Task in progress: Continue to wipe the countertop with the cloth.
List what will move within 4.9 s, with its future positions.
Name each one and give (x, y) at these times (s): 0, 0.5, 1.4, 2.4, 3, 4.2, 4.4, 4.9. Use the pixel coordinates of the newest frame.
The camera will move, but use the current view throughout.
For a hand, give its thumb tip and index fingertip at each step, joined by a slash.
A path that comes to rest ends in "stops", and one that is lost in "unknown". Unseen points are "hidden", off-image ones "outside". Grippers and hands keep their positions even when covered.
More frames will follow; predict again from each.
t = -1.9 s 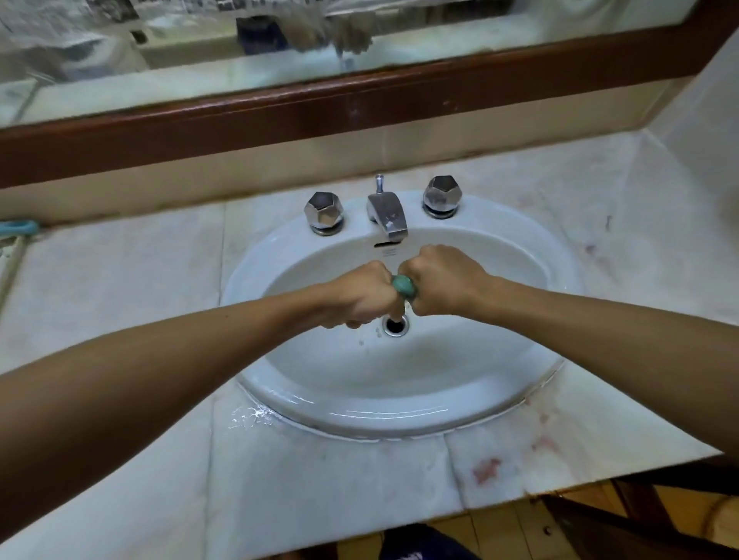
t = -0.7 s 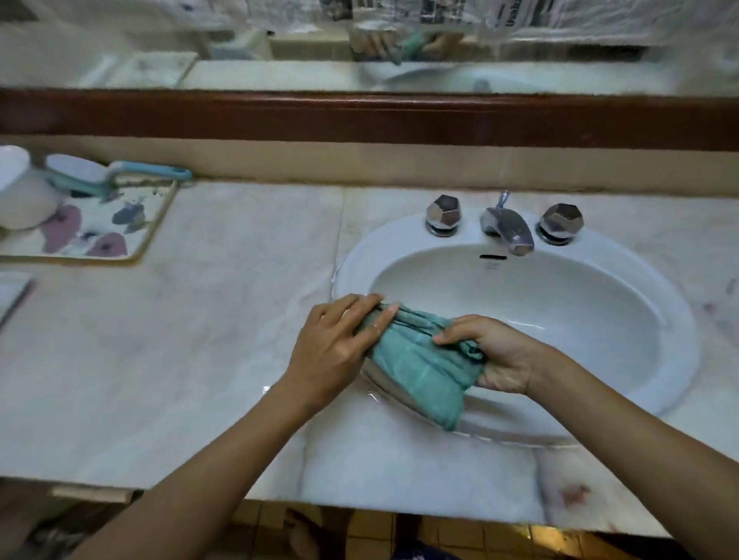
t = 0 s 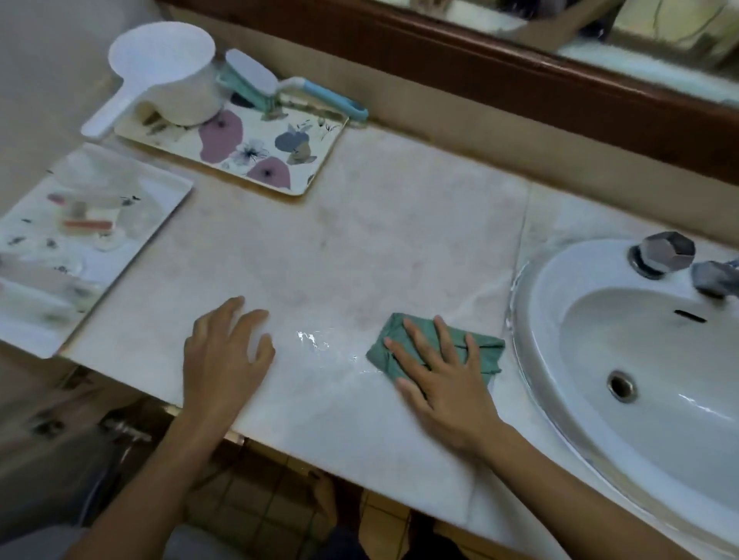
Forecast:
green cleaning cloth: (433, 349) (391, 219) (330, 366) (410, 261) (454, 273) (488, 207) (509, 197) (475, 342)
left hand: (266, 338)/(262, 317) (263, 338)/(259, 316) (171, 345)/(168, 323) (164, 346)/(168, 322) (338, 291)/(344, 272) stops
right hand: (400, 375)/(390, 336) (354, 227)/(361, 201) (311, 412)/(287, 378) (372, 262)/(383, 232) (432, 294)/(421, 263) (460, 212)/(466, 190) (477, 197)/(487, 177) (446, 365)/(443, 329)

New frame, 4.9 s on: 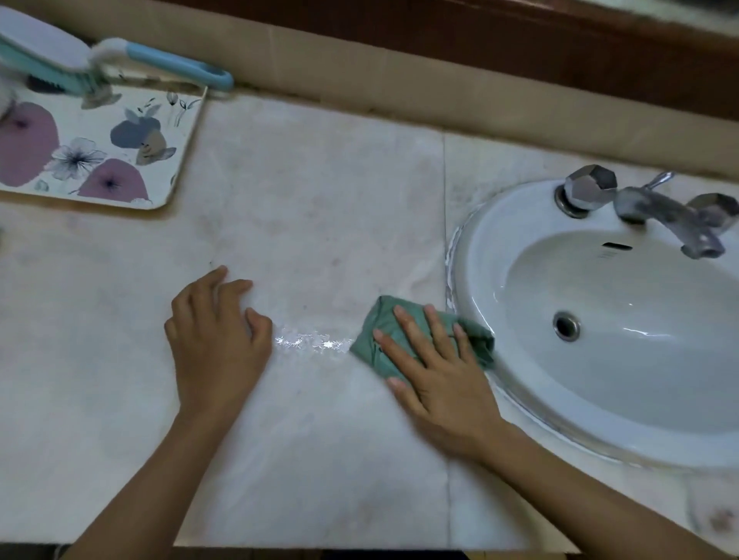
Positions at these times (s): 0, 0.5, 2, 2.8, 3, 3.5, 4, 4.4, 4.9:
green cleaning cloth: (418, 337) (399, 156) (383, 269) (437, 336) (448, 350) outside outside outside outside
left hand: (246, 318)/(241, 290) (247, 315)/(245, 289) (172, 411)/(161, 385) (367, 412)/(363, 378) (375, 415)/(368, 380) (497, 423)/(500, 398) outside outside outside
right hand: (392, 373)/(381, 331) (357, 160)/(364, 132) (344, 286)/(347, 245) (408, 359)/(417, 311) (418, 381)/(426, 329) (716, 549)/(710, 493) outside outside outside

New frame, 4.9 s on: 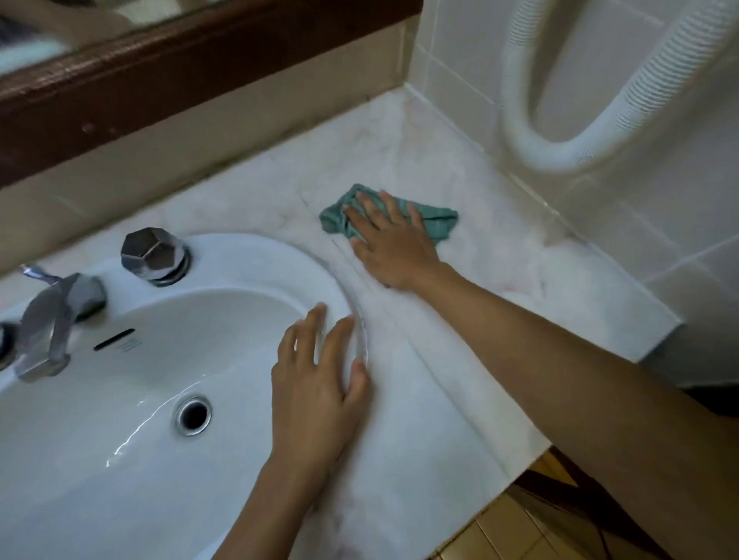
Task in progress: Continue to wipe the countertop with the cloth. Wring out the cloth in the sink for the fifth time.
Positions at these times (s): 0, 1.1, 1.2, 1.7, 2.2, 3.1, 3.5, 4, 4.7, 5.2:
green cleaning cloth: (387, 217) (287, 435) (224, 555) (11, 538) (104, 485) (166, 525) (197, 554) (434, 339) (391, 187) (424, 408)
left hand: (356, 362)/(347, 323) (232, 513)/(196, 429) (190, 537)/(156, 437) outside (123, 532)/(91, 549) (140, 548)/(149, 542) (118, 555)/(120, 511) (299, 453)/(297, 403) (357, 380)/(341, 336) (340, 376)/(340, 336)
right hand: (356, 234)/(350, 203) (274, 407)/(257, 417) (160, 535)/(151, 512) outside (176, 461)/(144, 456) (189, 551)/(204, 511) outside/(185, 554) (423, 387)/(414, 333) (360, 210)/(362, 180) (389, 451)/(384, 398)

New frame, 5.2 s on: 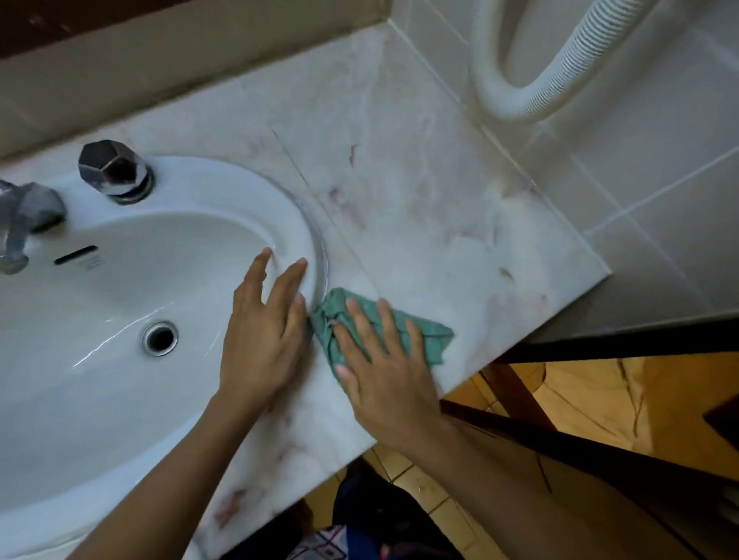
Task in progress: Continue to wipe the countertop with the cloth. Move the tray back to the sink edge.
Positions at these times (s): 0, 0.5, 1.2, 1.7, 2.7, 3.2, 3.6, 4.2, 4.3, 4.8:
green cleaning cloth: (375, 330) (409, 210) (277, 458) outside outside outside outside outside outside outside
left hand: (298, 293)/(301, 259) (288, 302)/(295, 280) outside outside outside outside outside outside outside outside
right hand: (340, 364)/(340, 321) (371, 229)/(374, 196) (139, 547)/(194, 485) outside outside outside outside outside outside outside

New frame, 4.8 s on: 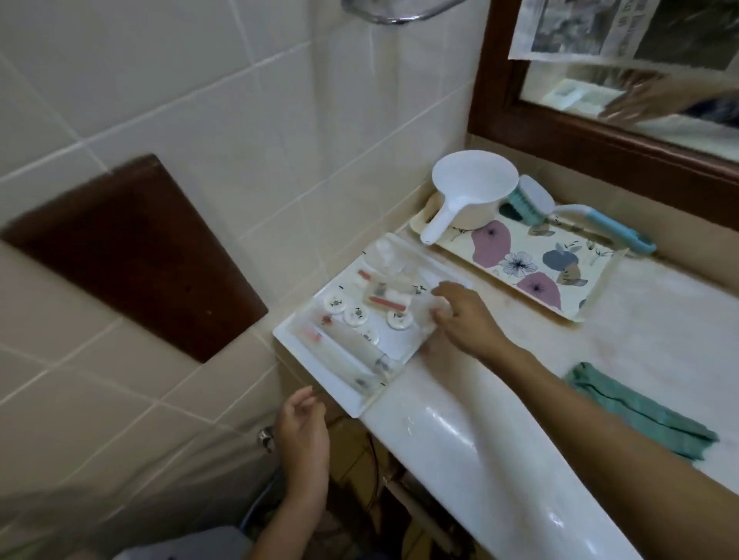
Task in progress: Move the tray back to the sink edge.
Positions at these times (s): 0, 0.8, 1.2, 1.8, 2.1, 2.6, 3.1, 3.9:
white tray of toiletries: (372, 320) (402, 363) (541, 416) outside outside hidden outside outside
left hand: (316, 401)/(313, 388) (319, 369)/(318, 359) (440, 377)/(438, 360) outside outside unknown
right hand: (431, 307)/(433, 295) (501, 340)/(507, 341) (707, 457)/(731, 466) unknown

